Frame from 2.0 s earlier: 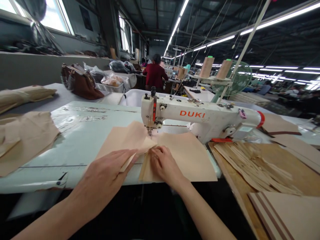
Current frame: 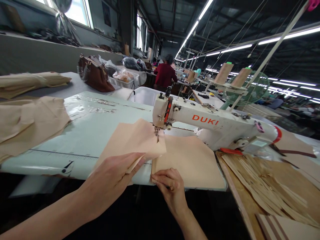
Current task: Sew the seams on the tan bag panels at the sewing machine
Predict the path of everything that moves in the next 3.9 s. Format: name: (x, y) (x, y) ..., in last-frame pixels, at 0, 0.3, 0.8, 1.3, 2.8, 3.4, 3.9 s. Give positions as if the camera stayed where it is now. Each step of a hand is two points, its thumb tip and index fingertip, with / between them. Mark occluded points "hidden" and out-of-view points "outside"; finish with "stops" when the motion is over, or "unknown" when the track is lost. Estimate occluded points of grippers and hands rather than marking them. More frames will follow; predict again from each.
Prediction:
tan fabric bag panel with zipper: (152, 150) (152, 152) (154, 157) (154, 158) (153, 145) (152, 140) (153, 139)
left hand: (145, 160)/(150, 162) (139, 170)/(148, 170) (134, 195)/(155, 187) (134, 196)/(155, 187) (148, 167)/(156, 160) (144, 176)/(157, 150) (145, 175)/(157, 150)
right hand: (153, 180)/(149, 177) (156, 180)/(150, 177) (160, 183)/(157, 191) (161, 183)/(156, 190) (162, 149)/(153, 142) (159, 137)/(158, 136) (161, 140)/(157, 139)

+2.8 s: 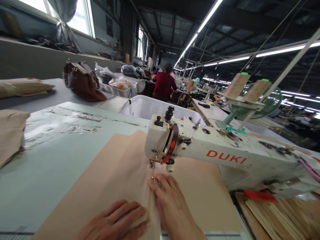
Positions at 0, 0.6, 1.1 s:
tan fabric bag panel with zipper: (146, 189) (145, 181) (146, 179)
left hand: (134, 239)/(149, 225) outside/(150, 212) outside/(151, 208)
right hand: (160, 194)/(147, 182) (156, 170)/(155, 167) (158, 177)/(153, 175)

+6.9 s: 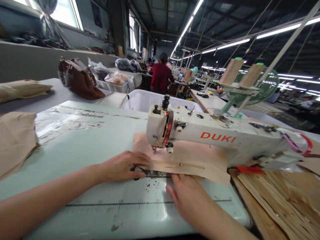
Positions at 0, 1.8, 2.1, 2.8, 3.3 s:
tan fabric bag panel with zipper: (175, 157) (173, 151) stops
left hand: (145, 175)/(152, 166) (148, 179)/(157, 157) (148, 179)/(157, 159) (145, 179)/(158, 157) (146, 176)/(157, 155)

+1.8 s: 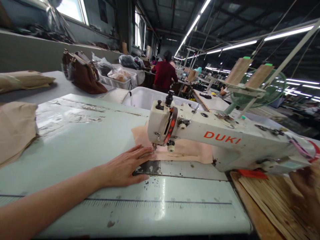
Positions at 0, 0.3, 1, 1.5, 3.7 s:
tan fabric bag panel with zipper: (174, 150) (174, 150) (173, 149) (174, 148) (178, 212)
left hand: (147, 177)/(157, 155) (147, 177)/(157, 157) (144, 177)/(158, 155) (145, 174)/(157, 153) (159, 233)/(151, 235)

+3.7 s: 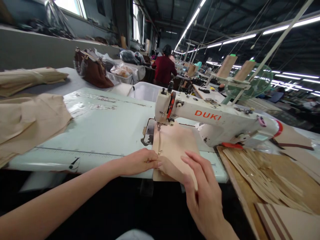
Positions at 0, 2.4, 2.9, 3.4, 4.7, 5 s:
tan fabric bag panel with zipper: (176, 151) (175, 146) (176, 146) (175, 142) (174, 144) (175, 140)
right hand: (183, 180)/(176, 167) (160, 157)/(156, 150) (158, 153)/(155, 146) (160, 146)/(155, 140) (163, 138)/(162, 135) (163, 146)/(157, 141)

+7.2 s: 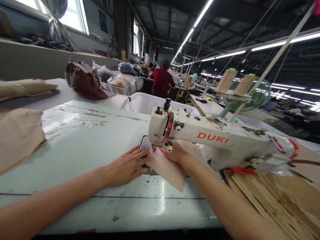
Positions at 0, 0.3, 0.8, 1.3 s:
tan fabric bag panel with zipper: (174, 160) (169, 184) (171, 184) (171, 181)
right hand: (164, 148)/(165, 147) (164, 161)/(165, 153) (156, 164)/(159, 153) (156, 161)/(157, 150)

